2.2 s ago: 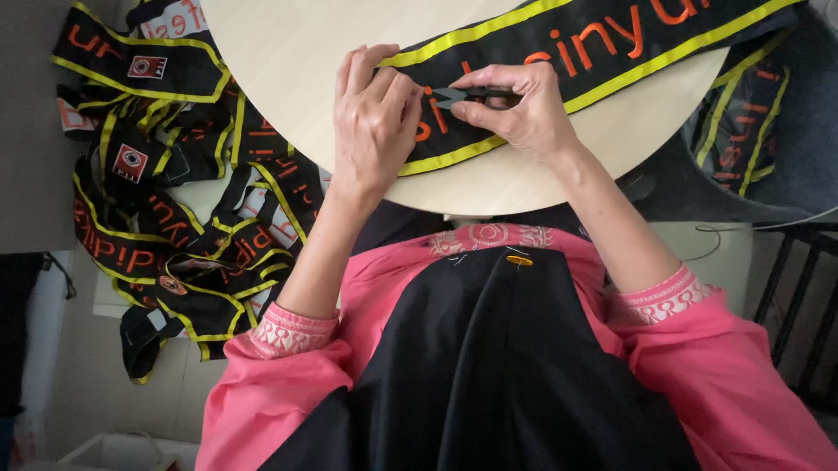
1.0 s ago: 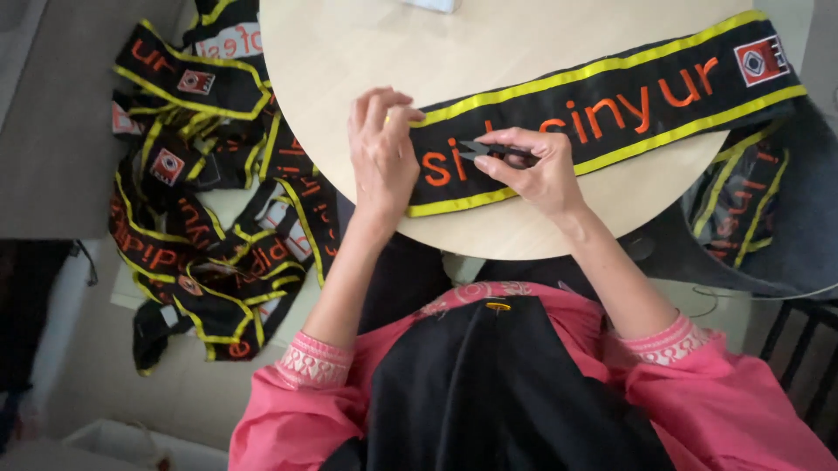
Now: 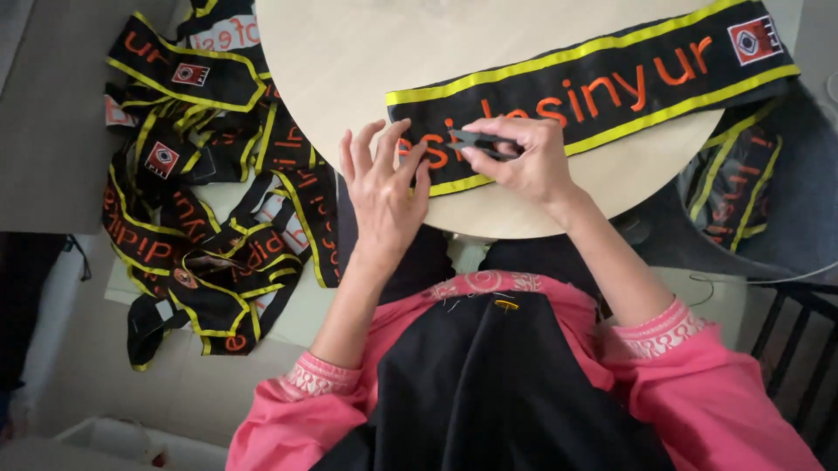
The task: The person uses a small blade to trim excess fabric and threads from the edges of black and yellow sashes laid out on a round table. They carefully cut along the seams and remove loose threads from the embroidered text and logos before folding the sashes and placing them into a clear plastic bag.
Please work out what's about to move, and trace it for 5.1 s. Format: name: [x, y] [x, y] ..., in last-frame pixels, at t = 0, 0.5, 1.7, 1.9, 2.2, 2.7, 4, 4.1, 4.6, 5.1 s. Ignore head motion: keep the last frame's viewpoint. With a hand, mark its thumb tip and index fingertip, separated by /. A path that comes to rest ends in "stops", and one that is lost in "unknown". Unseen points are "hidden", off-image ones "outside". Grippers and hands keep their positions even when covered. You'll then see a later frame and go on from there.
small black thread snips: [484, 143] [463, 150] [470, 156] [474, 157] [474, 157] [464, 153] [483, 117] stops
left hand: [422, 159]/[424, 148] [424, 161]/[423, 142] [424, 164]/[417, 153] [430, 165]/[419, 155] [433, 154]/[423, 158] [425, 146]/[418, 151] [447, 143]/[447, 138] stops
right hand: [466, 154]/[465, 131] [451, 164]/[447, 143] [455, 159]/[451, 148] [460, 165]/[457, 147] [456, 168]/[456, 147] [444, 162]/[445, 145] [472, 132]/[467, 112] [473, 129]/[469, 109] [469, 134]/[464, 116] [469, 134]/[465, 115]

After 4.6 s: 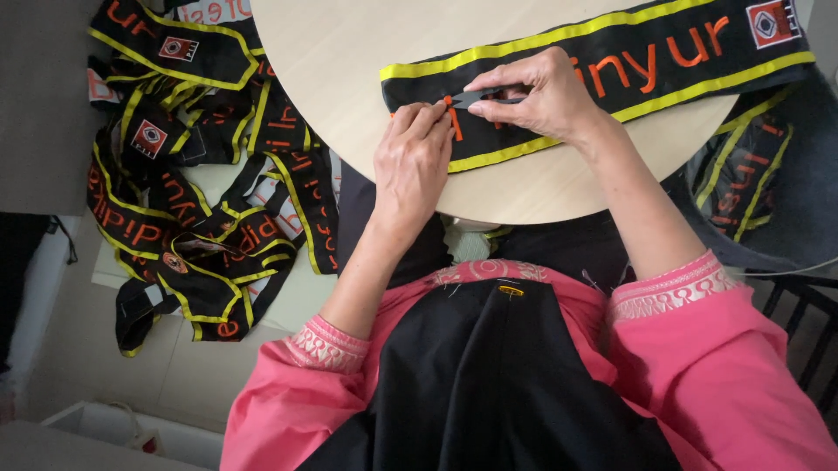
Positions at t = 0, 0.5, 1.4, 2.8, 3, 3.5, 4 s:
right hand: [471, 111]/[466, 92] [471, 111]/[466, 91] [472, 111]/[466, 92] [470, 115]/[472, 105] [470, 114]/[482, 107] stops

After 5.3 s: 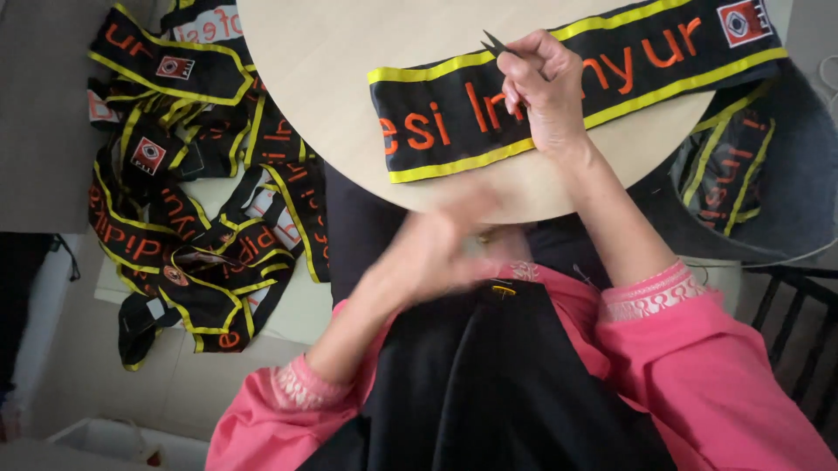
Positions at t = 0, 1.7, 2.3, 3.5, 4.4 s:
black sash with yellow trim and orange lettering: [563, 92] [524, 92] [507, 92] [459, 99] [432, 92]
small black thread snips: [508, 56] outside outside outside outside
left hand: [503, 258]/[514, 215] [346, 129]/[296, 70] [406, 107]/[388, 60] [562, 74]/[562, 46] [614, 21]/[604, 16]
right hand: [501, 58]/[508, 60] outside [418, 138]/[416, 76] outside outside

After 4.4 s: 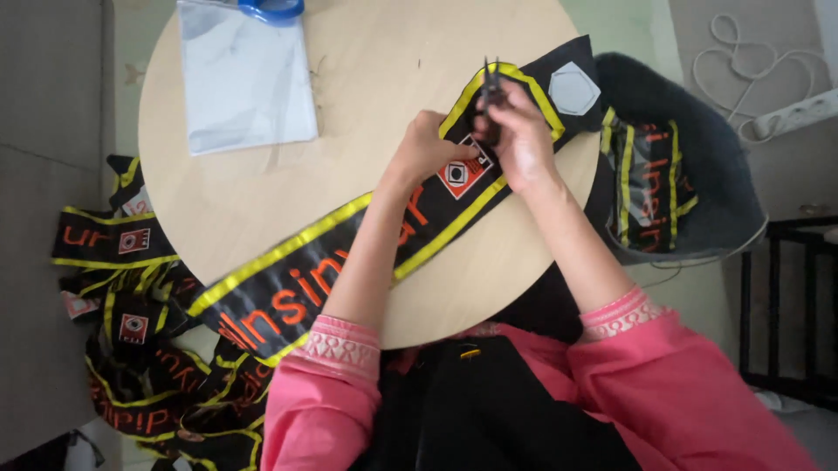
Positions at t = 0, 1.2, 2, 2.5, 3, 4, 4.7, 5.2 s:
small black thread snips: [491, 94] [461, 136] [463, 130] [472, 130] stops
left hand: [478, 153]/[470, 146] [440, 120]/[433, 111] [444, 116]/[434, 105] stops
right hand: [493, 109]/[489, 83] [447, 142]/[458, 125] [452, 133]/[466, 117] [454, 127]/[471, 110] [455, 131]/[471, 117] [464, 130]/[476, 122] stops

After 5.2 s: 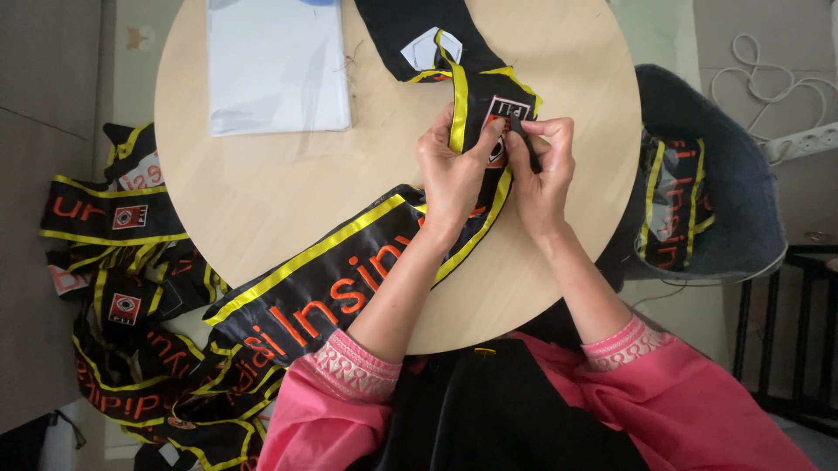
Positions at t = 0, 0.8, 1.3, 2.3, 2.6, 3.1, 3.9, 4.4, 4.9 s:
small black thread snips: [524, 140] [528, 138] [529, 135] [527, 140] [525, 142] [526, 140] [560, 132] [605, 103] [538, 163]
left hand: [506, 118]/[490, 104] [507, 121]/[499, 110] [511, 126]/[504, 118] [512, 122]/[504, 117] [508, 119]/[501, 114] [509, 120]/[501, 112] [518, 121]/[510, 111] [496, 124]/[484, 96] [505, 118]/[499, 105]
right hand: [514, 133]/[526, 125] [510, 131]/[530, 124] [518, 133]/[535, 126] [519, 134]/[532, 126] [515, 134]/[528, 128] [516, 135]/[528, 128] [565, 112]/[567, 108] [581, 94]/[594, 85] [517, 164]/[537, 156]

